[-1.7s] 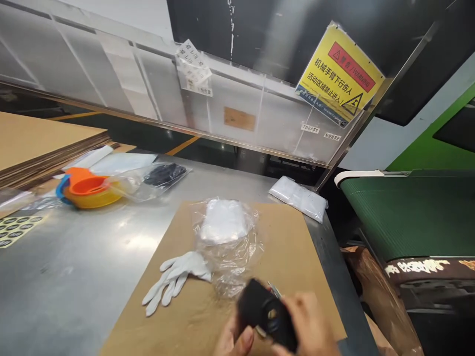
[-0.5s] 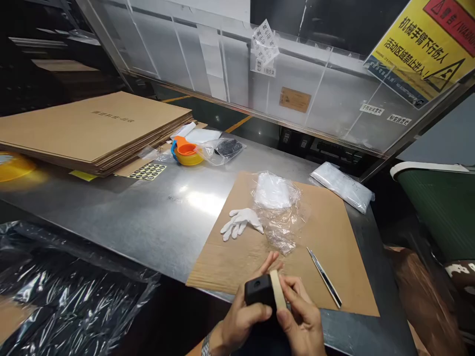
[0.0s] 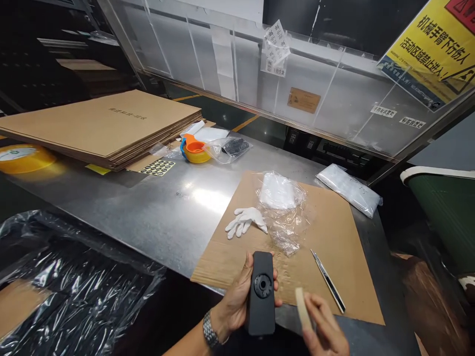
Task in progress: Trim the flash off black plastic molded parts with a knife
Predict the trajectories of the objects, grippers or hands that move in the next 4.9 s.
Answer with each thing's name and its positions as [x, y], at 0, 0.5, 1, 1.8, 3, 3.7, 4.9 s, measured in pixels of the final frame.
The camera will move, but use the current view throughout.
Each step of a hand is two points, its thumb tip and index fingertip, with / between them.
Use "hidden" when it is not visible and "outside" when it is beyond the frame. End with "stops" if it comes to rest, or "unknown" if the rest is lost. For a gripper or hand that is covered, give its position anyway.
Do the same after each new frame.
black plastic molded housing: [262, 293] [261, 337] [269, 303] [262, 277] [258, 276] [254, 270] [249, 268]
beige wedge-shaped polishing pad: [287, 299] [290, 301] [267, 319] [297, 292] [305, 270] stops
utility knife: [328, 281] [328, 281] [328, 281] [328, 281] [292, 327] [272, 341] [270, 339]
left hand: [256, 253]/[273, 253] [272, 279]/[288, 334] [270, 267]/[286, 267] [259, 253]/[265, 260] [245, 252]/[267, 253] [239, 247]/[265, 257] [233, 253]/[251, 242]

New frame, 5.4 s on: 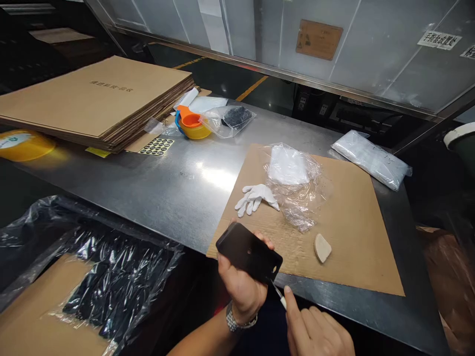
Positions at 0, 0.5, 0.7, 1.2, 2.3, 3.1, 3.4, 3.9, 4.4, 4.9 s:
black plastic molded housing: [249, 253] [248, 255] [249, 256] [254, 251] [264, 258] [266, 260] [267, 260] [267, 261] [271, 260] [273, 259]
utility knife: [288, 309] [288, 310] [288, 311] [304, 304] [313, 309] [314, 310] [314, 307] [314, 309] [320, 305] [319, 303]
left hand: [221, 245]/[236, 220] [218, 253]/[234, 225] [221, 252]/[234, 226] [231, 239]/[250, 226] [248, 234]/[262, 221] [249, 235]/[264, 223] [250, 235]/[263, 224] [248, 239]/[263, 225] [255, 231]/[273, 230] [260, 230]/[277, 229]
right hand: [298, 309]/[286, 290] [298, 310]/[286, 291] [300, 310]/[287, 292] [308, 306]/[296, 285] [306, 306]/[301, 282] [307, 308]/[300, 284] [308, 306]/[302, 283] [307, 307]/[301, 285] [315, 301]/[308, 291] [315, 302]/[308, 298]

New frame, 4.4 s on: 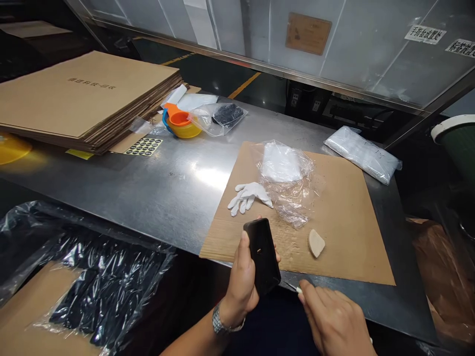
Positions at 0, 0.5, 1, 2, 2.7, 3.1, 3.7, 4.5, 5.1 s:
black plastic molded housing: [263, 257] [265, 256] [263, 254] [281, 280] [294, 328] [291, 305] [286, 294] [282, 253] [285, 234]
utility knife: [310, 299] [309, 297] [299, 335] [355, 271] stops
left hand: [246, 229]/[265, 227] [251, 228]/[269, 226] [243, 237]/[261, 223] [275, 243]/[293, 263] [289, 267]/[312, 313] [284, 259]/[304, 283] [278, 253]/[299, 271] [280, 233]/[281, 229] [278, 233]/[275, 220]
right hand: [306, 295]/[300, 286] [306, 296]/[300, 293] [288, 306]/[286, 345] [281, 315]/[276, 292] [298, 266]/[290, 265] [301, 270]/[298, 249] [287, 311]/[299, 252] [318, 230]/[312, 223] [275, 173]/[276, 168]

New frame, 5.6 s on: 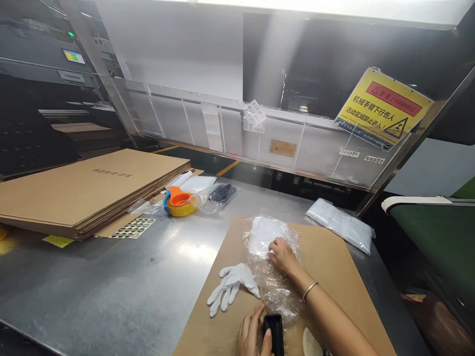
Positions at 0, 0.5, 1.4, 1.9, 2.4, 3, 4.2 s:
black plastic molded housing: [273, 336] [274, 326] [271, 350] [271, 350] [271, 350] hidden outside
small clear plastic bag: hidden hidden [272, 249] [275, 257] [273, 279] [283, 330] outside
left hand: [264, 328]/[263, 307] [276, 309]/[280, 298] [280, 258]/[284, 262] [278, 268]/[274, 266] [265, 302]/[273, 303] [270, 336]/[275, 331] outside
right hand: [268, 253]/[269, 246] [266, 252]/[267, 245] [277, 259]/[277, 255] [284, 266]/[283, 266] [287, 310]/[279, 304] unknown

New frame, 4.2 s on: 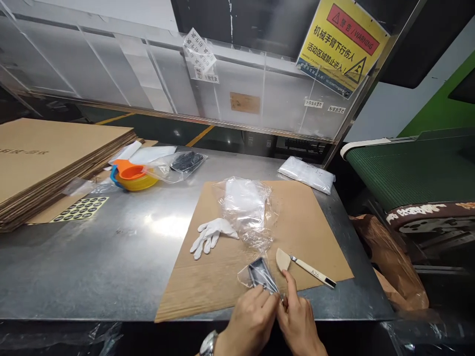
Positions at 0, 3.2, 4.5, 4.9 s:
black plastic molded housing: hidden [257, 262] hidden [234, 340]
beige wedge-shaped polishing pad: [282, 260] [281, 258] [221, 342] [233, 330]
left hand: [272, 299]/[275, 307] [255, 244]/[257, 235] [248, 350]/[244, 343] [249, 349]/[243, 345]
right hand: [279, 293]/[284, 271] [283, 276]/[278, 253] [242, 346]/[208, 328] [245, 339]/[214, 321]

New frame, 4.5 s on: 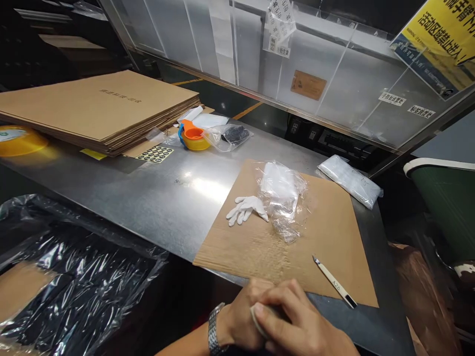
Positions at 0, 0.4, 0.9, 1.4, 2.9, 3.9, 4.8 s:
black plastic molded housing: hidden [265, 320] [273, 295] [263, 275] [268, 279] [278, 302] [269, 309]
beige wedge-shaped polishing pad: [259, 319] [270, 314] [291, 290] [296, 297] [271, 304] [301, 256] [301, 256]
left hand: [277, 336]/[274, 328] [277, 336]/[273, 329] [279, 316]/[290, 263] [260, 247]/[267, 235] [269, 245]/[282, 248] [286, 302]/[289, 285] [285, 284]/[287, 282]
right hand: [280, 335]/[261, 308] [283, 330]/[264, 302] [297, 313]/[290, 274] [299, 309]/[297, 284] [274, 320]/[268, 291] [295, 291]/[289, 284] [316, 273]/[308, 278]

